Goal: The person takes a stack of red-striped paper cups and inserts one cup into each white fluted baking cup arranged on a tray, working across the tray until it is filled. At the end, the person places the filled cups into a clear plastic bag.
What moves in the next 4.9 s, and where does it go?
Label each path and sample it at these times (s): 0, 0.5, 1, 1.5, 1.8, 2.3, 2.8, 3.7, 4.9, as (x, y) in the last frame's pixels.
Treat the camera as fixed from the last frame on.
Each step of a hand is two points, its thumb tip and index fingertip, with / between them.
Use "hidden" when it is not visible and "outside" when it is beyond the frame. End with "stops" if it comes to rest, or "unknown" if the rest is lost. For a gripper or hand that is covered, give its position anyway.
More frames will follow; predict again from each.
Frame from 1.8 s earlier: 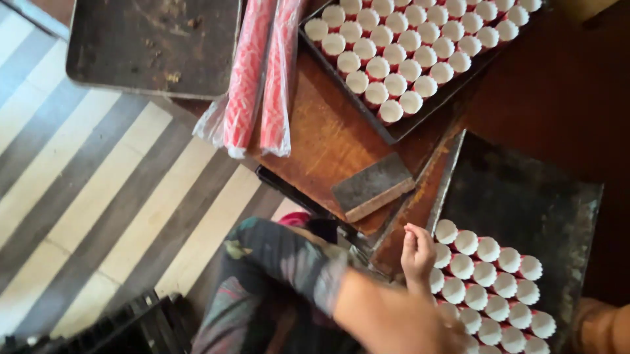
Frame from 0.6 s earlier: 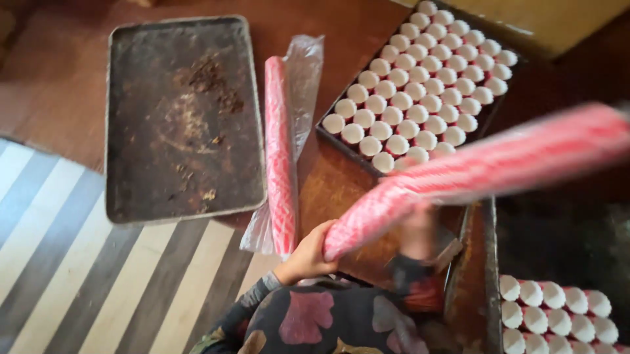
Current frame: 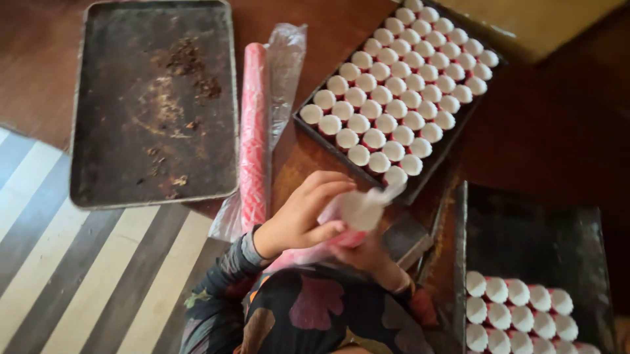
plastic-wrapped stack of red-patterned paper cups: (337, 231) (346, 230) (363, 230) (359, 223) (360, 222) (368, 230) (372, 233) (383, 233) hidden
left hand: (345, 227)/(349, 186) (353, 236)/(358, 207) (356, 219)/(359, 214) (371, 228)/(391, 212) (379, 228)/(392, 214) (375, 224)/(378, 214) (380, 231)/(381, 226) (381, 236)/(392, 224) (369, 244)/(368, 229)
right hand: (334, 246)/(347, 207) (328, 243)/(330, 220) (378, 236)/(386, 220) (390, 222)/(397, 219) (395, 216)/(405, 213) (385, 226)/(397, 218) (397, 228)/(400, 225) (386, 249)/(401, 235) (381, 246)/(386, 243)

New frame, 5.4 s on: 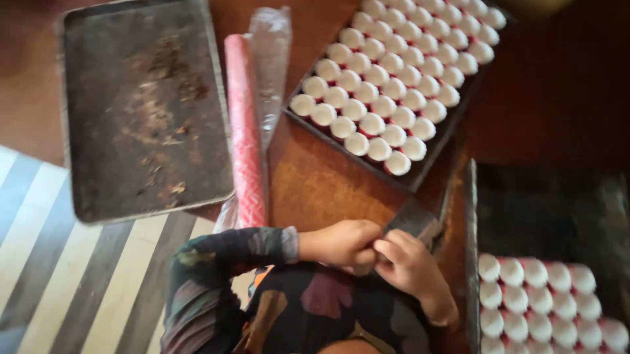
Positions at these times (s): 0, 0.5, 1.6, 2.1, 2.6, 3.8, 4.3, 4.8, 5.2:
plastic-wrapped stack of red-patterned paper cups: (258, 275) (250, 275) (280, 248) (296, 250) (278, 257) (310, 243) (310, 238) (331, 248) (331, 252)
left hand: (373, 256)/(374, 246) (374, 261)/(376, 252) (359, 264)/(364, 250) (361, 235)/(363, 224) (357, 254)/(363, 235) (370, 233)/(372, 226) (368, 227)/(369, 222) (364, 210)/(362, 211) (366, 213)/(363, 211)
right hand: (378, 260)/(378, 246) (373, 257)/(381, 255) (365, 262)/(373, 260) (370, 240)/(374, 239) (358, 254)/(371, 247) (373, 242)/(380, 238) (385, 228)/(392, 227) (369, 236)/(373, 235) (370, 228)/(375, 225)

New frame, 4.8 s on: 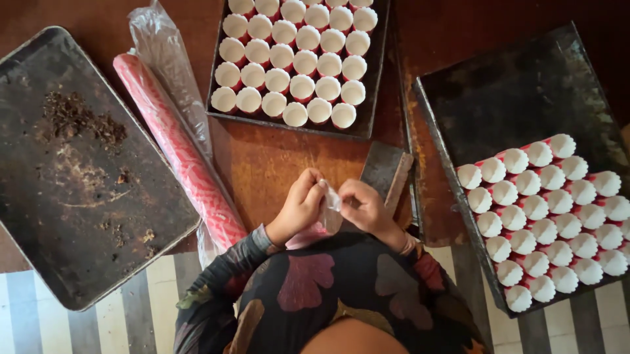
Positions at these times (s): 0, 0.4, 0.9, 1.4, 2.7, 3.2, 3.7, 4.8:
left hand: (323, 183)/(323, 185) (327, 185)/(324, 184) (327, 182)/(325, 178) (321, 181)/(316, 178) (315, 239)/(319, 198) stops
right hand: (339, 206)/(342, 203) (336, 198)/(339, 194) (331, 205)/(331, 196) (348, 186)/(348, 178) (391, 187)/(387, 187) (374, 197)/(354, 182) (371, 198)/(366, 150) (352, 213)/(336, 179)

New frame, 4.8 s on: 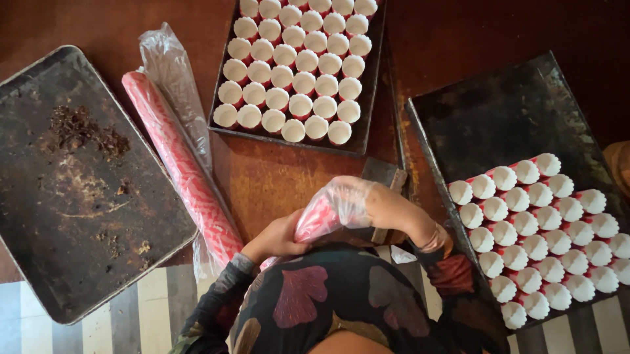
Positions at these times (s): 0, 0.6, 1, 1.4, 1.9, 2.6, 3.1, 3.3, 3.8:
plastic-wrapped stack of red-patterned paper cups: (295, 236) (295, 236) (297, 232) (285, 248) (262, 264) (128, 246) (201, 133) (233, 92) (250, 78)
left hand: (308, 246)/(313, 209) (311, 248)/(317, 212) (293, 240)/(286, 215) (239, 314)/(248, 303) (190, 313)/(205, 290) (41, 343)/(18, 263) outside (22, 133)/(19, 98) outside
right hand: (346, 224)/(331, 189) (340, 240)/(324, 196) (336, 213)/(335, 193) (340, 209)/(338, 188) (328, 216)/(325, 192) (312, 220)/(282, 189) (334, 195)/(312, 160) (342, 183)/(320, 155) (353, 178)/(328, 164)

